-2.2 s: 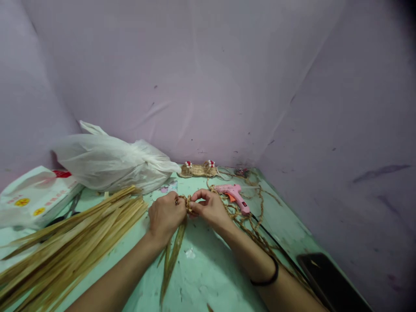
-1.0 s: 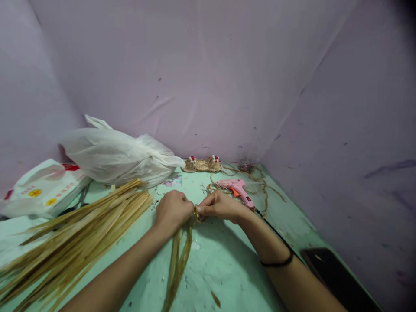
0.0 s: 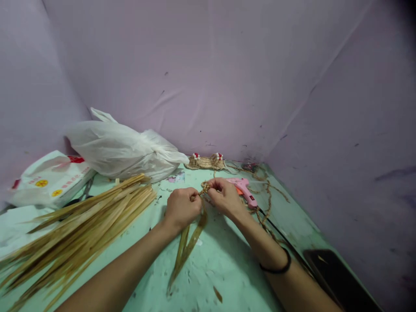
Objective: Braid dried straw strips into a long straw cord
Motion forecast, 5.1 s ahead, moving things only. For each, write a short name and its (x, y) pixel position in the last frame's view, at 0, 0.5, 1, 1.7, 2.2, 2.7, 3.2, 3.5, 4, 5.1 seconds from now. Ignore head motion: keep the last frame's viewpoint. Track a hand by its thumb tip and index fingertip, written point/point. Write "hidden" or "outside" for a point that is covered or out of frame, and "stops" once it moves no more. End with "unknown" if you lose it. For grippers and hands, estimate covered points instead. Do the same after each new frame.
left hand: (195, 199)/(200, 203) (200, 195)/(202, 200) (202, 188)/(202, 191) (199, 191)/(200, 195) (200, 192)/(201, 197) (199, 192)/(199, 196) (199, 195)/(198, 199) (199, 198)/(197, 201) (199, 198)/(198, 203) (201, 196)/(197, 195)
right hand: (211, 191)/(210, 192) (209, 185)/(208, 186) (207, 181)/(208, 181) (211, 188)/(209, 187) (212, 195)/(210, 198) (214, 196)/(211, 198) (214, 192)/(212, 192) (211, 192)/(208, 181) (211, 196)/(211, 198) (276, 180)/(277, 182)

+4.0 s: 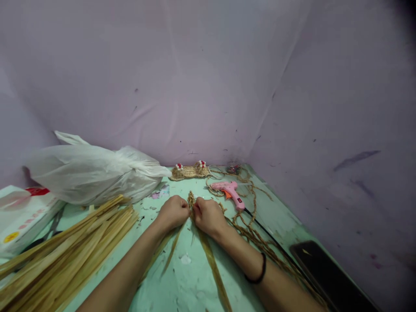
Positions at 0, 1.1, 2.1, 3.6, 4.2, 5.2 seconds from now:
right hand: (197, 208)/(197, 210) (256, 182)/(258, 183) (213, 195)/(211, 202) (197, 214)/(196, 218) (187, 214)/(190, 219) (192, 211)/(195, 213)

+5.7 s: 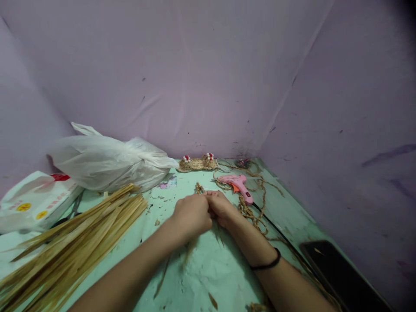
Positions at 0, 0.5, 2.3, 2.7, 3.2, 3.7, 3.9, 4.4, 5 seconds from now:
single dried straw strip: hidden hidden hidden (102, 219) (92, 219) (215, 233) (246, 265) (258, 260) hidden
left hand: (206, 211)/(203, 213) (200, 200)/(200, 205) unknown
right hand: (201, 200)/(202, 202) (200, 203)/(201, 204) (207, 182)/(207, 181) (138, 208)/(134, 205) (123, 199)/(126, 197) (207, 194)/(201, 192) (239, 233)/(228, 230) (217, 193)/(207, 176) (203, 199)/(198, 192)

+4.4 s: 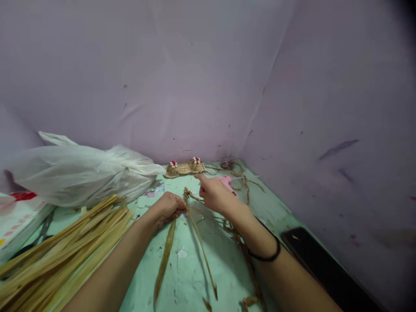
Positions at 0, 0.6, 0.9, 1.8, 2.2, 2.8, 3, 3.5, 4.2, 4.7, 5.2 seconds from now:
single dried straw strip: (247, 256) hidden hidden (216, 227) (211, 236) (151, 243) (155, 235) (161, 262) (178, 263) (171, 262) (164, 261)
left hand: (186, 206)/(180, 209) (186, 205)/(181, 209) (187, 204)/(180, 208) (187, 205)/(183, 211) (184, 208)/(184, 213) (191, 202)/(188, 209) (193, 202)/(190, 210) (189, 206)/(184, 211) (182, 210)/(182, 213) (196, 218)/(194, 217) (184, 203)/(187, 206)
right hand: (206, 196)/(194, 180) (192, 203)/(187, 197) (194, 203)/(187, 198) (193, 210)/(193, 210) (190, 207)/(191, 209) (186, 204)/(188, 201) (187, 206)/(186, 206) (190, 207)/(193, 203) (189, 208)/(190, 209) (191, 208)/(189, 206) (191, 206)/(190, 204)

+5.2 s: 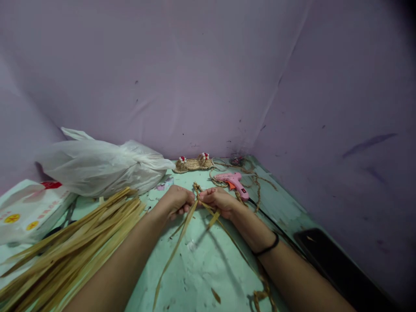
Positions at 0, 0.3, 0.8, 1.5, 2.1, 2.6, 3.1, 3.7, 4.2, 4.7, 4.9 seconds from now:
left hand: (193, 197)/(196, 200) (199, 202)/(199, 205) (198, 203)/(195, 205) (198, 200)/(193, 203) (194, 207)/(193, 211) unknown
right hand: (200, 200)/(199, 198) (202, 201)/(200, 197) (205, 204)/(204, 206) (205, 193)/(204, 195) (200, 204)/(201, 206) (202, 204)/(204, 204) (202, 205)/(201, 203) (205, 211)/(202, 212) (205, 199)/(205, 204) (200, 208)/(200, 210) (201, 209)/(198, 209)

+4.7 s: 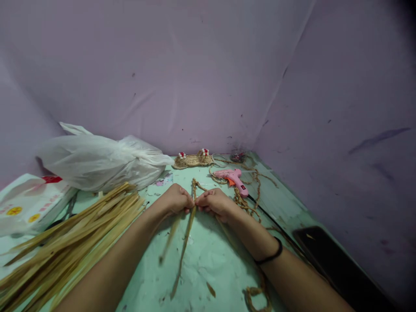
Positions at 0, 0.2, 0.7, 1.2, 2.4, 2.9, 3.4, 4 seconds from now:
left hand: (192, 205)/(191, 208) (195, 211)/(193, 215) (192, 194)/(191, 198) (197, 206)/(195, 209) (194, 207)/(193, 208) (196, 209)/(194, 214) (199, 197)/(194, 209) (197, 197)/(199, 201)

